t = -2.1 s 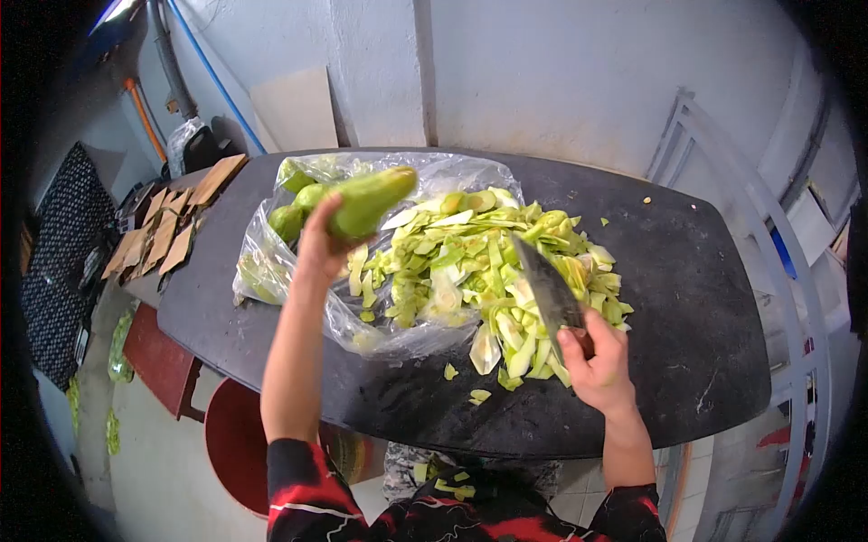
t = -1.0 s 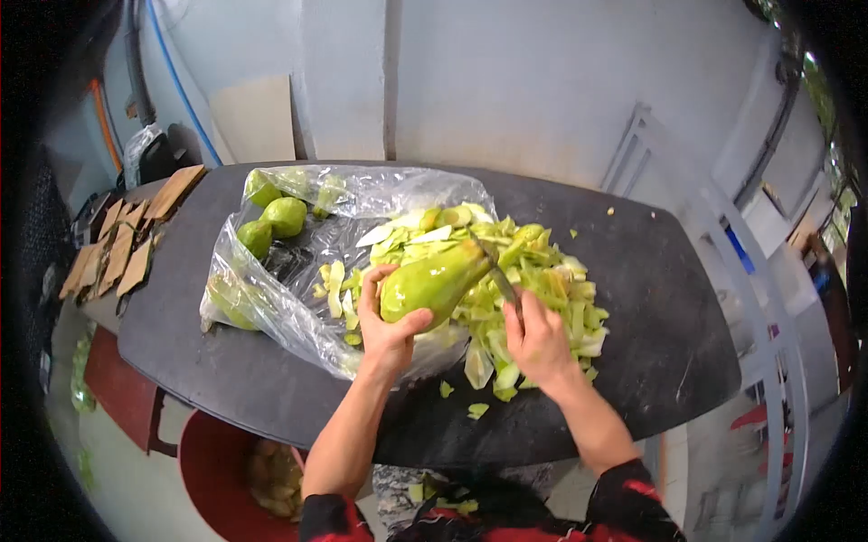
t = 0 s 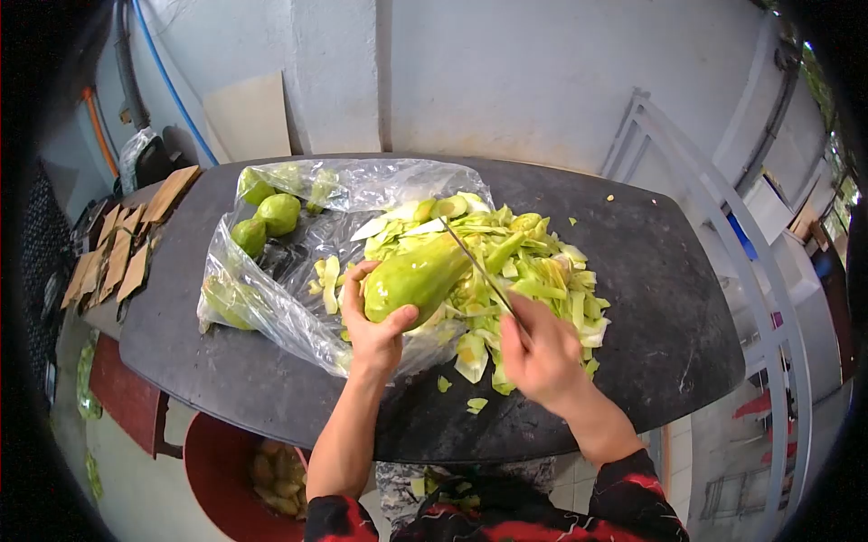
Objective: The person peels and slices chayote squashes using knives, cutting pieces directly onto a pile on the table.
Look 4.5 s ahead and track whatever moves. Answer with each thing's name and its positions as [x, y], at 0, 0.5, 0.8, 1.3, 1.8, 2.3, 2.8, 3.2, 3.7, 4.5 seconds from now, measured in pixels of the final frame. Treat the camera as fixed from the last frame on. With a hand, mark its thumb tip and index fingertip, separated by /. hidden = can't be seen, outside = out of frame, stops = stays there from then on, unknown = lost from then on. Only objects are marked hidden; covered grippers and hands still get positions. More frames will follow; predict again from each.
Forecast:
large green chayote: [414, 280] [396, 276] [403, 283] [413, 293] [411, 294] [415, 294] [402, 289] [412, 286] [418, 296] [427, 303]
cleaver with striped blade: [480, 268] [479, 259] [454, 286] [460, 272] [470, 289] [488, 271] [492, 273] [454, 323] [440, 344] [484, 276]
left hand: [413, 309]/[376, 264] [369, 302]/[366, 261] [403, 310]/[372, 266] [393, 302]/[395, 265] [370, 295]/[414, 269] [383, 303]/[388, 248] [370, 271]/[398, 258] [420, 297]/[417, 275] [425, 296]/[416, 277] [426, 304]/[424, 277]
right hand: [502, 320]/[507, 297] [496, 303]/[500, 290] [488, 331]/[490, 297] [494, 313]/[497, 301] [500, 313]/[497, 302] [516, 307]/[521, 299] [513, 309]/[517, 295] [496, 338]/[485, 319] [481, 342]/[473, 328] [516, 304]/[517, 294]

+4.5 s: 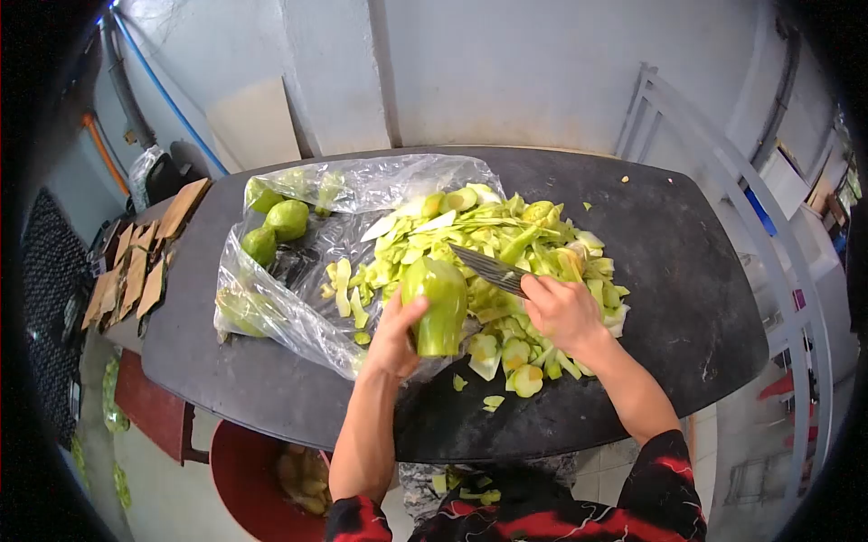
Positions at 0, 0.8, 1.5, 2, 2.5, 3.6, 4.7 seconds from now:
large green chayote: [435, 304] [426, 290] [432, 302] [429, 292] [397, 285] [412, 289] [419, 304]
cleaver with striped blade: [494, 271] [449, 333] [499, 273] [485, 267] [472, 290] [453, 317] [464, 314]
left hand: [432, 305]/[432, 275] [446, 311]/[412, 269] [453, 330]/[432, 277] [453, 318]/[411, 264] [355, 276]/[388, 258] [382, 282]/[418, 275] [385, 296]/[419, 273]
right hand: [529, 299]/[529, 288] [495, 337]/[483, 326] [526, 283]/[529, 281] [522, 296]/[529, 290] [507, 308]/[505, 294] [492, 319]/[487, 312] [508, 323]/[501, 312]

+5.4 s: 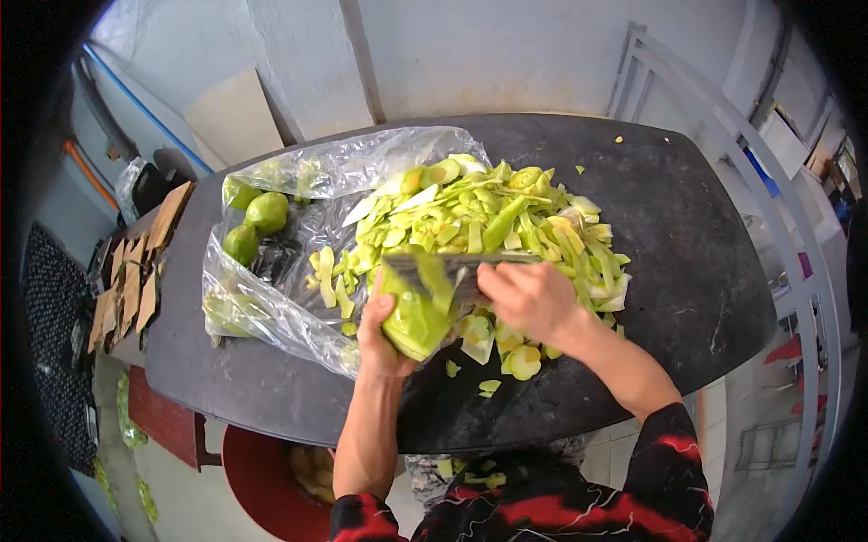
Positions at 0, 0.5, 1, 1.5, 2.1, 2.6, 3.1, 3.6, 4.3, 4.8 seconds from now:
large green chayote: [411, 312] [412, 310] [392, 278] [412, 250] [400, 258] [397, 261] [409, 278] [394, 264] [391, 258] [399, 259]
cleaver with striped blade: [449, 276] [453, 273] [470, 241] [428, 298] [423, 312] [427, 295] [460, 232] [421, 309] stops
left hand: [388, 296]/[404, 257] [387, 298]/[415, 258] [337, 267]/[388, 234] [390, 254]/[436, 240] [356, 267]/[408, 235] [353, 270]/[400, 236] [365, 279]/[418, 231] [341, 267]/[402, 231] [333, 291]/[393, 235] [347, 298]/[399, 238]
right hand: [495, 291]/[492, 284] [500, 281]/[500, 281] [522, 264]/[523, 260] [476, 292]/[467, 286] [481, 305]/[471, 295] [494, 298]/[478, 282] [509, 245]/[510, 244] [477, 300]/[468, 294] [488, 300]/[477, 286] [487, 308]/[480, 297]

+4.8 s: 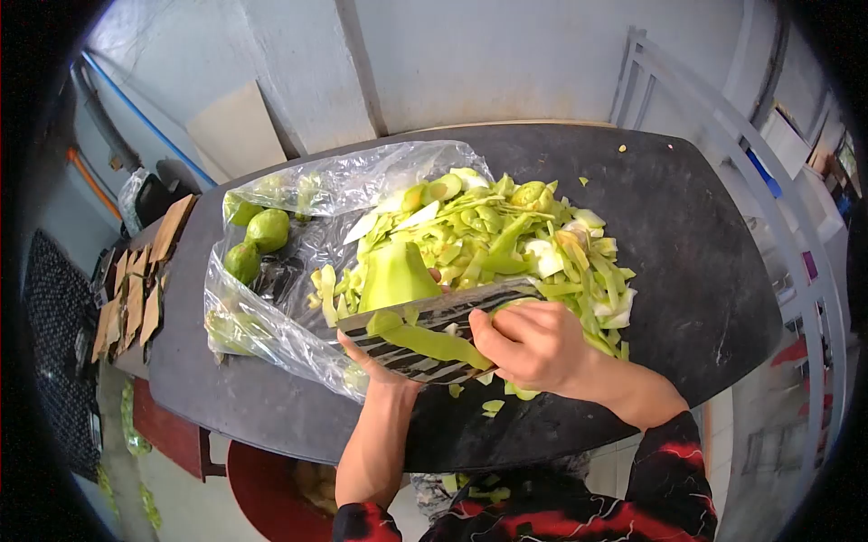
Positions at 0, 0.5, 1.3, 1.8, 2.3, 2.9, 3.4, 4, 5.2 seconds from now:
large green chayote: [399, 285] [401, 299] [392, 287] [390, 293] [398, 294] [412, 313] [402, 318] [391, 288] [399, 309]
cleaver with striped blade: [425, 335] [432, 315] [429, 326] [437, 303] [429, 324] [457, 259] [449, 283] [442, 301] [451, 268]
left hand: [347, 326]/[399, 263] [347, 320]/[400, 260] [342, 297]/[393, 256] [341, 297]/[386, 256] [337, 312]/[382, 262] [350, 319]/[408, 261] [342, 310]/[393, 263] [336, 293]/[382, 255] [338, 315]/[388, 262]
right hand: [489, 336]/[481, 325] [491, 317]/[483, 307] [489, 324]/[481, 311] [490, 308]/[483, 298] [485, 322]/[485, 315] [509, 277]/[508, 275] [500, 292]/[496, 287] [498, 308]/[491, 297] [499, 289]/[500, 287]

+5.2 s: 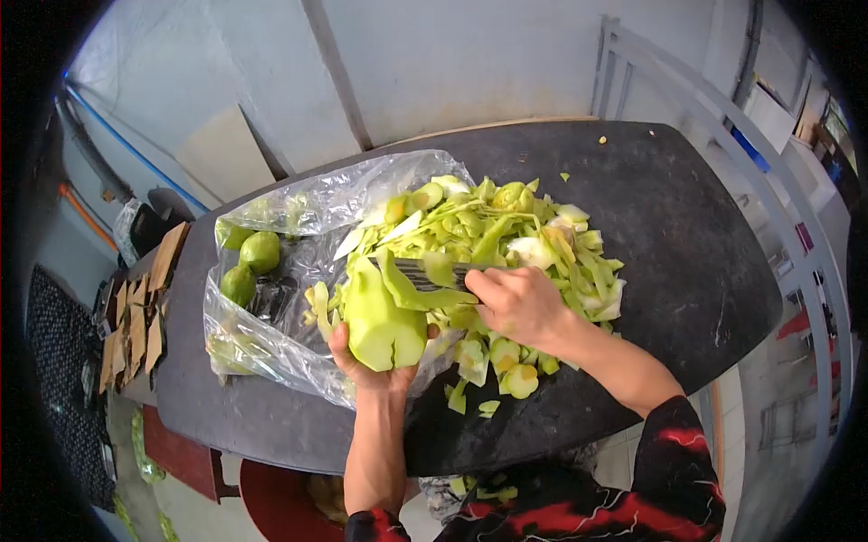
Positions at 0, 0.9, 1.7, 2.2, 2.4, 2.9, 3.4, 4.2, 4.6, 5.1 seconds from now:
large green chayote: [384, 318] [374, 307] [366, 318] [386, 323] [392, 331] [397, 329] [378, 306] stops
cleaver with striped blade: [431, 275] [411, 347] [427, 313] [430, 297] [428, 279] [438, 273] [415, 344] [423, 320] stops
left hand: [326, 328]/[370, 275] [327, 309]/[375, 276] [318, 315]/[360, 268] [331, 325]/[383, 274] [339, 332]/[389, 275] [338, 328]/[397, 274] [326, 304]/[381, 277] [324, 308]/[363, 278] [330, 309]/[369, 277] [330, 322]/[371, 275]
right hand: [481, 292]/[481, 289] [464, 335]/[454, 328] [478, 314]/[472, 306] [482, 299]/[488, 301] [479, 284]/[487, 292] [485, 284]/[489, 283] [466, 332]/[460, 322] [468, 315]/[463, 307] [470, 322]/[463, 311] [474, 314]/[468, 309]

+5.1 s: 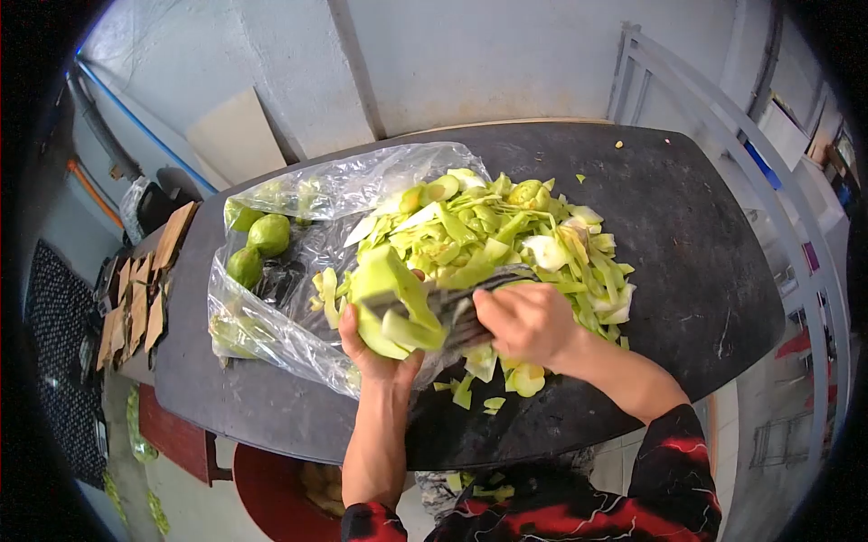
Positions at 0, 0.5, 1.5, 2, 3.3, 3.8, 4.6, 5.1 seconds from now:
large green chayote: [389, 301] [403, 313] [382, 298] [383, 299] [376, 298] [385, 292] [409, 318] [384, 290]
cleaver with striped blade: [439, 310] [449, 276] [429, 338] [442, 311] [451, 254] [425, 333] [441, 287] [427, 333]
left hand: [342, 309]/[385, 263] [352, 315]/[396, 264] [336, 297]/[397, 269] [338, 297]/[380, 266] [320, 303]/[375, 260] [344, 295]/[390, 264] [379, 312]/[416, 268] [338, 306]/[380, 263]
right hand: [489, 309]/[484, 303] [499, 293]/[498, 293] [470, 337]/[466, 329] [481, 312]/[476, 304] [498, 285]/[511, 277] [474, 322]/[474, 320] [496, 298]/[488, 290] [486, 331]/[480, 321]

